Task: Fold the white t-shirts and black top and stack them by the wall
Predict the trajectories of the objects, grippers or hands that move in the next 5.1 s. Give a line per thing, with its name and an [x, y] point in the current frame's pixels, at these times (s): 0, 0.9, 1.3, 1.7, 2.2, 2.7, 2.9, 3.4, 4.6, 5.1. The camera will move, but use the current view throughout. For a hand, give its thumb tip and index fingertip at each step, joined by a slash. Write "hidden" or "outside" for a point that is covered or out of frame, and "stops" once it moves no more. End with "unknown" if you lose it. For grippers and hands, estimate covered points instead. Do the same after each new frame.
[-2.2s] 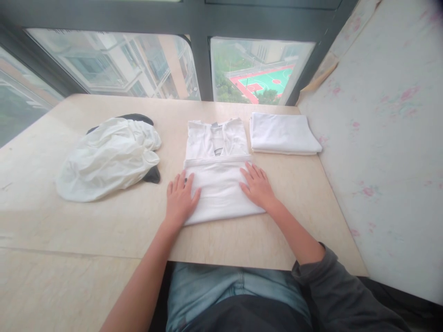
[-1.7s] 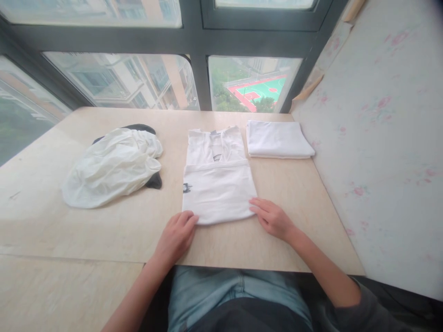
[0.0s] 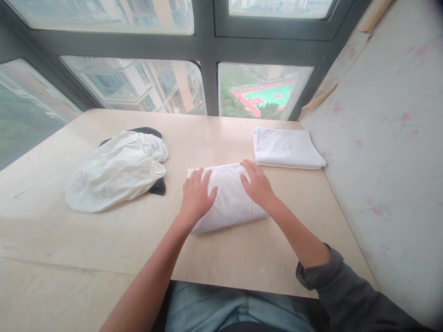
white t-shirt with black graphic: [228, 196] [233, 220] [250, 236] [249, 238] [252, 236] [268, 215] [287, 173] [287, 145] stops
white 'STAY ACTIVE' t-shirt: [118, 170] [118, 170] [118, 170] [118, 170] [118, 170] [118, 170] [118, 170] [118, 170] [113, 170] [139, 178]
left hand: [214, 188]/[210, 173] [220, 211]/[215, 193] [218, 236]/[213, 214] [210, 241]/[202, 228] [221, 237]/[214, 226] [232, 212]/[226, 200] [250, 169]/[245, 156] [250, 165]/[250, 162] [160, 177]/[142, 170] [199, 208]/[201, 206]
right hand: [243, 176]/[239, 165] [248, 207]/[252, 190] [294, 235]/[294, 218] [292, 248]/[294, 250] [294, 239]/[293, 238] [317, 215]/[313, 211] [345, 170]/[344, 167] [310, 181]/[307, 178] [262, 198]/[257, 197] [261, 198]/[256, 197]

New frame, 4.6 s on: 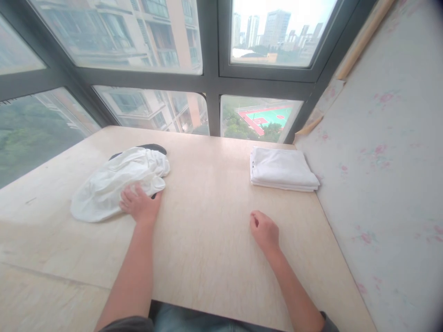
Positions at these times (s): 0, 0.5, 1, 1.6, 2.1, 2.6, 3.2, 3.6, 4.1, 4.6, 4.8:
white 'STAY ACTIVE' t-shirt: [121, 182] [143, 190] [191, 218] [202, 219] [208, 215] [237, 220] [230, 221] [231, 223] [225, 218] [235, 228] [235, 226]
black top: [152, 148] [152, 148] [152, 148] [152, 148] [152, 148] [135, 191] [124, 191] stops
left hand: [161, 191]/[146, 183] [193, 224]/[196, 222] [249, 264]/[255, 255] [159, 233]/[156, 231] [246, 246]/[250, 251] [176, 195]/[175, 188] [209, 234]/[214, 221] [234, 238]/[235, 243] [258, 242]/[256, 239] [216, 235]/[229, 220] [202, 230]/[210, 215]
right hand: [256, 219]/[251, 218] [255, 218]/[251, 217] [251, 224]/[250, 218] [275, 225]/[275, 223] [234, 242]/[230, 229] [282, 232]/[276, 223] [264, 230]/[260, 223] [274, 234]/[273, 242] [256, 255]/[256, 232] [315, 248]/[300, 230] [315, 244]/[305, 231]

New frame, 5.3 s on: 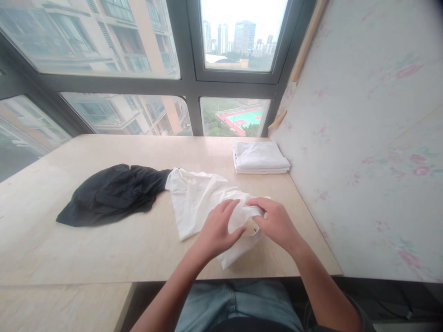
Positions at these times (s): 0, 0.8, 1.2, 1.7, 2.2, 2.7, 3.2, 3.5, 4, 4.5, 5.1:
white 'STAY ACTIVE' t-shirt: [213, 205] [221, 197] [215, 150] [200, 152] [214, 206] [213, 203] [213, 204] [213, 204] [216, 206] [212, 203] [214, 195]
left hand: [240, 226]/[242, 202] [178, 173]/[191, 171] unknown
right hand: [257, 214]/[245, 205] [280, 199]/[272, 192] [376, 32]/[354, 80] outside/[328, 2] [233, 125]/[235, 124] [249, 160]/[246, 156] [273, 227]/[271, 219] [276, 256]/[269, 231] [287, 256]/[275, 240] [277, 190]/[275, 186] [267, 203]/[268, 195]

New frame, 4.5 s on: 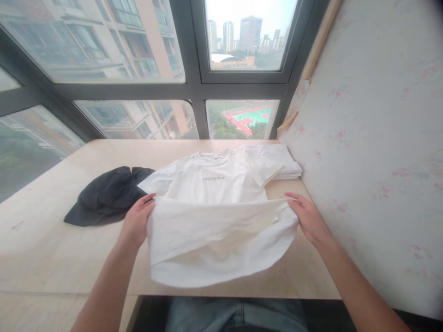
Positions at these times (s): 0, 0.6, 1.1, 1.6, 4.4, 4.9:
white 'STAY ACTIVE' t-shirt: [219, 212] [220, 202] [220, 200] [219, 200] [192, 175] [211, 206]
left hand: [158, 205]/[156, 197] [178, 230]/[172, 223] [187, 230]/[186, 225] [178, 222]/[179, 223] unknown
right hand: [289, 202]/[286, 196] [277, 213]/[278, 204] [281, 211]/[281, 206] [272, 206]/[275, 204] [336, 114]/[328, 106] [294, 227]/[290, 223]

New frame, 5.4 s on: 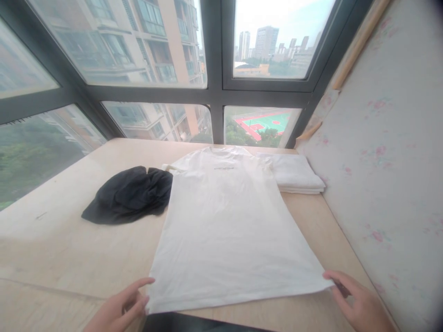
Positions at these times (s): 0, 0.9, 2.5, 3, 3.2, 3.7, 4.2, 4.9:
white 'STAY ACTIVE' t-shirt: [227, 226] [225, 221] [225, 215] [225, 210] [225, 213] [224, 214] [219, 216] [214, 215]
black top: [129, 196] [116, 185] [121, 186] stops
right hand: [331, 285]/[324, 279] [263, 251]/[257, 234] [267, 250]/[260, 238] [267, 249]/[260, 237] [266, 249]/[260, 237] [266, 247]/[260, 237] [192, 169]/[185, 166] [193, 162]/[192, 155]

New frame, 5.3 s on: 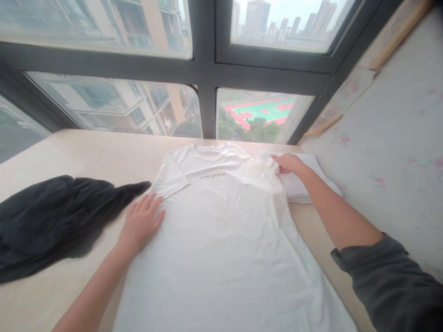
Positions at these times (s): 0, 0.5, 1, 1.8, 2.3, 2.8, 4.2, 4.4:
white 'STAY ACTIVE' t-shirt: [215, 238] [220, 238] [218, 235] [214, 231] [214, 228] [214, 229] [218, 227] [218, 228]
left hand: [163, 211]/[162, 198] [161, 210]/[160, 199] [183, 201]/[183, 191] [191, 196]/[186, 182] [191, 157]/[188, 150] [210, 168]/[210, 158] [241, 169]/[235, 172] [235, 169]/[232, 173]
right hand: [270, 159]/[275, 164] [285, 159]/[288, 159] [274, 160]/[277, 165] [221, 155]/[221, 149] [224, 155]/[224, 148] [271, 153]/[274, 156] [251, 168]/[245, 160] [248, 168]/[246, 166]

